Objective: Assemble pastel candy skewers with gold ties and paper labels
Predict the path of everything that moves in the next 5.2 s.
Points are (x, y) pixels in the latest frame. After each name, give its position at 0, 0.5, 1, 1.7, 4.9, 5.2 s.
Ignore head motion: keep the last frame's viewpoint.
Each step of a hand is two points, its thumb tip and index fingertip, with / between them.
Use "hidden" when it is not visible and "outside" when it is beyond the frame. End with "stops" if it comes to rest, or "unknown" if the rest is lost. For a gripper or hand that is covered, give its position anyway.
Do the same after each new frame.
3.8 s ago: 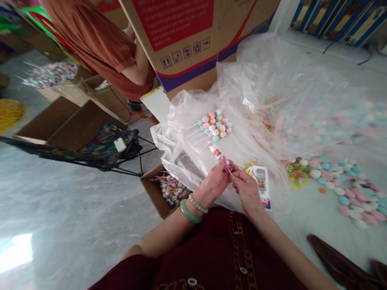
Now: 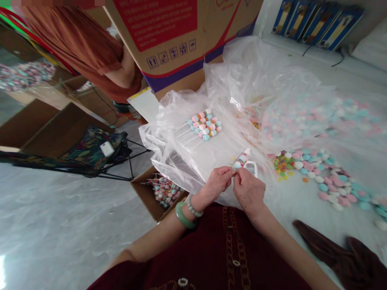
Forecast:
left hand: (237, 171)/(232, 180) (235, 174)/(230, 182) (232, 175)/(229, 182) (232, 177)/(227, 186) unknown
right hand: (239, 174)/(236, 178) (236, 177)/(229, 173) (235, 177)/(232, 171) (235, 177)/(232, 175) unknown

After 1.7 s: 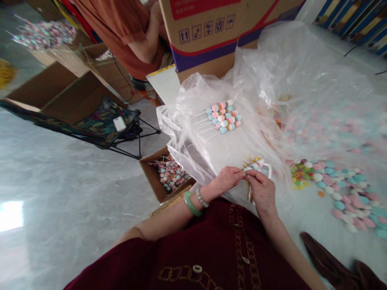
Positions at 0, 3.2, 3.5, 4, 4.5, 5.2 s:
wrapped pastel candy skewer: (253, 165) hidden hidden (215, 186) (164, 167) hidden
gold twist tie: (247, 177) hidden hidden (223, 191) hidden hidden

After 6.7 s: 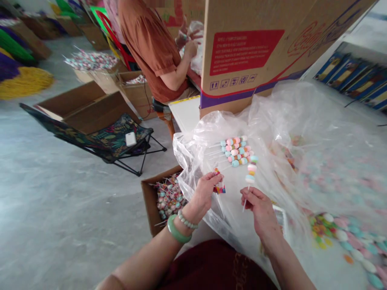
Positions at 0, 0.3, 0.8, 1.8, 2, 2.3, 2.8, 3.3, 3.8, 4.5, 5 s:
pastel candy skewer with blue ends: (251, 172) (254, 180) (283, 180) (289, 183) (281, 186) (268, 197) (264, 233) (274, 251) (286, 237) (289, 236) (294, 232)
clear printed candy wrapper: (218, 182) (239, 202) (258, 177) (257, 152) (263, 161) (252, 195) (249, 221) (256, 233) (262, 233) (269, 234) (266, 225)
left hand: (225, 178)/(223, 181) (246, 193)/(244, 197) (254, 179)/(252, 183) (259, 152)/(256, 153) (271, 158)/(268, 161) (265, 178)/(260, 181) (261, 214)/(261, 211) (266, 224)/(266, 218) unknown
right hand: (242, 191)/(243, 199) (244, 199)/(240, 203) (272, 196)/(265, 200) (287, 198)/(281, 207) (283, 205)/(274, 205) (274, 219)/(265, 213) (271, 251)/(261, 247) (276, 266)/(270, 273) (281, 252)/(276, 254) (282, 251)/(277, 251) (289, 251)/(284, 252)

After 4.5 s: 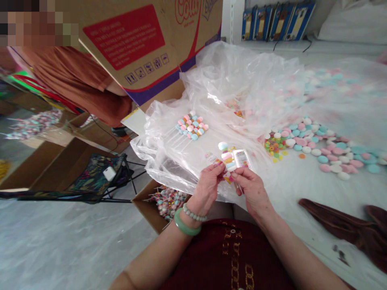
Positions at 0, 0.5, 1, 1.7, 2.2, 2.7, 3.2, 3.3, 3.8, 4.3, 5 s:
pastel candy skewer with blue ends: (228, 159) (233, 155) (224, 165) (224, 166) (223, 169) (220, 172) (219, 173) (220, 171) (219, 173) (219, 166) (219, 169)
clear printed candy wrapper: (221, 168) (223, 166) (203, 156) (202, 156) (202, 161) (202, 162) (203, 162) (204, 161) (205, 158) (206, 155) (204, 158)
left hand: (227, 164)/(228, 165) (215, 160)/(218, 162) (194, 155)/(198, 155) (192, 155)/(194, 154) (197, 158)/(202, 158) (199, 158)/(202, 160) (207, 160)/(214, 162) (211, 162)/(217, 163) (201, 154)/(219, 165) (213, 160)/(215, 154) (211, 155)/(219, 160)
right hand: (232, 174)/(232, 177) (238, 171)/(238, 175) (236, 180)/(233, 181) (238, 183)/(234, 179) (236, 183)/(234, 185) (235, 183)/(232, 185) (230, 186)/(231, 191) (230, 185)/(231, 190) (229, 185)/(228, 186) (232, 182)/(228, 179) (232, 184)/(229, 187)

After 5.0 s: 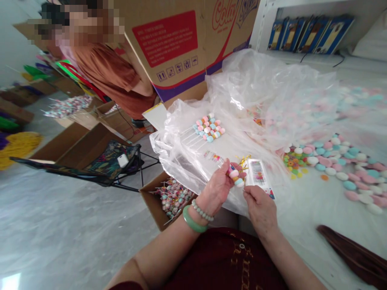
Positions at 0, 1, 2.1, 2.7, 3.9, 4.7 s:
clear printed candy wrapper: (220, 161) (221, 164) (224, 165) (222, 166) (226, 167) (228, 167)
left hand: (227, 160)/(235, 166) (223, 156)/(232, 164) (227, 159)/(235, 171) (226, 159)/(227, 159) (234, 166)/(241, 173) (233, 165)/(241, 170)

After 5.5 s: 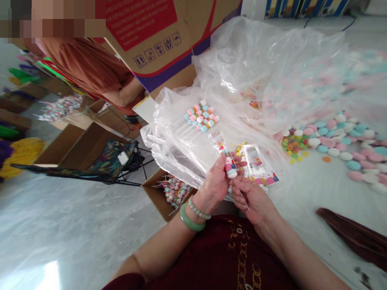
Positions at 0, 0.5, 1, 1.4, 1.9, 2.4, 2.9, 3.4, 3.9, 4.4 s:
pastel candy skewer with blue ends: (229, 164) (231, 162) (225, 161) (223, 160) (220, 152) (220, 154) (210, 160) (230, 163) (216, 153) (223, 152)
clear printed candy wrapper: (225, 156) (228, 157) (223, 158) (223, 160) (221, 155) (221, 155) (211, 161) (230, 163) (216, 153) (223, 152)
left hand: (223, 153)/(234, 156) (225, 149)/(234, 151) (219, 147)/(225, 151) (220, 149)/(225, 153) (230, 153)/(231, 159) (235, 164)/(238, 166) (227, 167)/(234, 167) (229, 180)/(228, 192) (212, 165)/(211, 171) (219, 165)/(219, 169)
right hand: (232, 181)/(234, 184) (238, 177)/(239, 180) (235, 176)/(234, 182) (236, 175)/(235, 181) (239, 177)/(238, 172) (240, 175)/(231, 172) (225, 174)/(226, 181) (223, 169)/(225, 164) (243, 161)/(240, 163) (241, 164)/(239, 168)

